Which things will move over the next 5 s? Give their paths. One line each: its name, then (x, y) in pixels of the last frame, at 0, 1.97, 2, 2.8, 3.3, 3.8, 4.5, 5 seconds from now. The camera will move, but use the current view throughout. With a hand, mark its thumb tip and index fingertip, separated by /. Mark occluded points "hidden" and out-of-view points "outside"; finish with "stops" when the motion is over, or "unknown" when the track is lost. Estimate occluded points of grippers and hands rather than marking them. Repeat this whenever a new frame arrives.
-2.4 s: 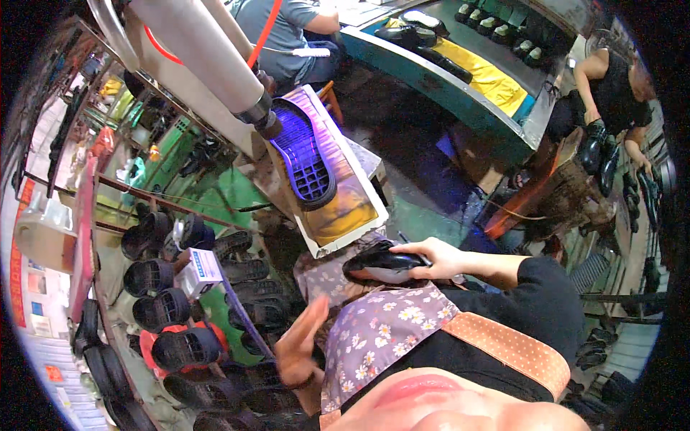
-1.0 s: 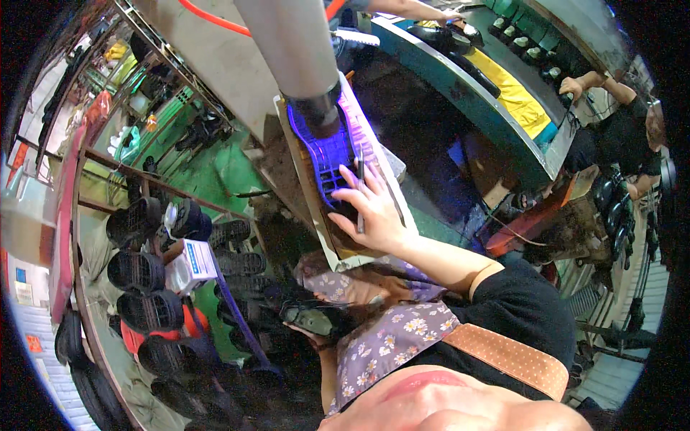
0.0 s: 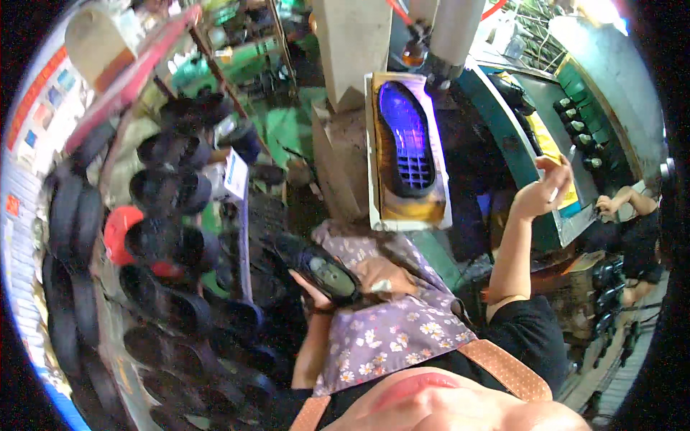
black lace-up shoe on a green last: (318, 272) (408, 229) (400, 231) (334, 275) (326, 284) (371, 293) (406, 273) (403, 278)
black rubber sole with grid heel: (405, 138) (308, 186) (303, 196) (310, 221) (339, 235) (396, 247) (378, 291) (351, 277)
marking pen: (558, 185) hidden hidden (390, 268) (417, 281) (417, 250) (475, 248) hidden
left hand: (291, 269)/(321, 252) (265, 175)/(279, 152) (267, 187)/(275, 163) (315, 299)/(286, 258) (315, 279)/(301, 253) (358, 308)/(336, 256) (337, 267)/(343, 262) (386, 298)/(364, 264)
right hand: (557, 165)/(549, 155) (428, 287)/(419, 230) (421, 291)/(416, 231) (371, 325)/(376, 275) (394, 292)/(387, 264) (391, 279)/(394, 220) (445, 258)/(450, 221) (456, 265)/(446, 262)

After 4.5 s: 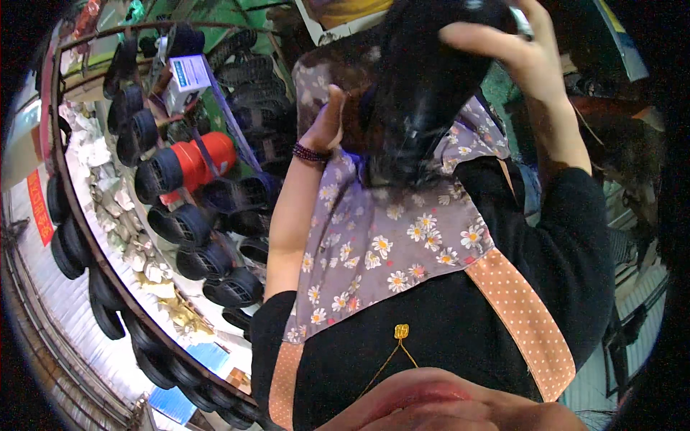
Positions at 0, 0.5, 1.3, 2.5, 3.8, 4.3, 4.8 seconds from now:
black lace-up shoe on a green last: (426, 81) (430, 90) (428, 143) outside outside outside outside
black rubber sole with grid heel: (372, 113) (344, 102) (408, 111) outside outside outside outside
marking pen: (520, 19) hidden hidden outside outside outside outside
yellow and white padded swivel platform: (343, 15) (343, 15) (343, 15) (343, 15) (343, 15) (343, 15) outside
left hand: (332, 94)/(353, 85) (390, 122)/(352, 78) (387, 200)/(335, 128) outside outside (207, 23)/(222, 12) (286, 24)/(320, 9)
right hand: (458, 35)/outside (514, 73)/(500, 69) (495, 119)/(501, 82) outside outside outside outside

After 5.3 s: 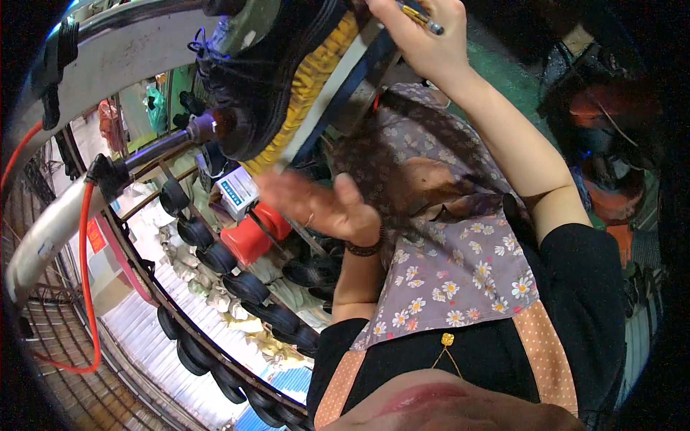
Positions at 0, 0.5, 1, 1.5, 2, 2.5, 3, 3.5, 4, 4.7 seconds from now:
black lace-up shoe on a green last: (257, 75) (271, 89) (268, 81) (252, 62) (265, 99) (241, 68) (245, 43) outside hidden hidden
black rubber sole with grid heel: (289, 86) (318, 99) (322, 92) (293, 72) (315, 95) (292, 60) (290, 40) (259, 52) (255, 58) (263, 59)
marking pen: (415, 15) (341, 62) (380, 79) (359, 69) (336, 60) (201, 92) (242, 69) hidden hidden hidden
yellow and white padded swivel platform: (318, 86) (346, 113) (348, 104) (323, 77) (330, 45) stops
left hand: (339, 174)/(262, 183) (253, 166)/(247, 159) (272, 161)/(297, 129) (388, 108)/(386, 64) (343, 120)/(289, 123) (321, 143)/(296, 123) (333, 108)/(300, 100) (343, 89)/(279, 109) (336, 97)/(270, 117) (333, 88)/(300, 94)
right hand: outside (335, 55)/(331, 44) (361, 77)/(358, 73) outside (322, 56)/(320, 47) (262, 187)/(220, 132) (265, 140)/(253, 104) unknown

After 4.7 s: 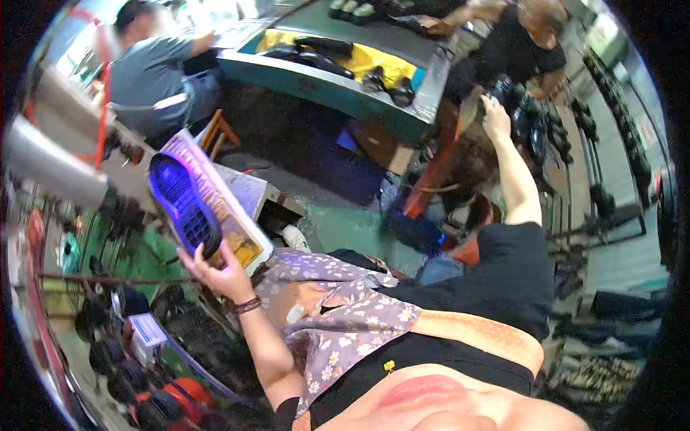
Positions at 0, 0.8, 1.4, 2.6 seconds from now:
black rubber sole with grid heel: (185, 205) (179, 256) (179, 256) (240, 365)
black lace-up shoe on a green last: hidden (232, 301) (221, 325) (248, 202)
marking pen: hidden (234, 200) (271, 276) hidden
left hand: (226, 240)/(204, 242) (212, 310)/(220, 279) (205, 336)/(213, 306) (246, 371)/(219, 372)
right hand: (492, 116)/(485, 96) (233, 228)/(217, 208) (265, 299)/(241, 270) (264, 200)/(261, 177)

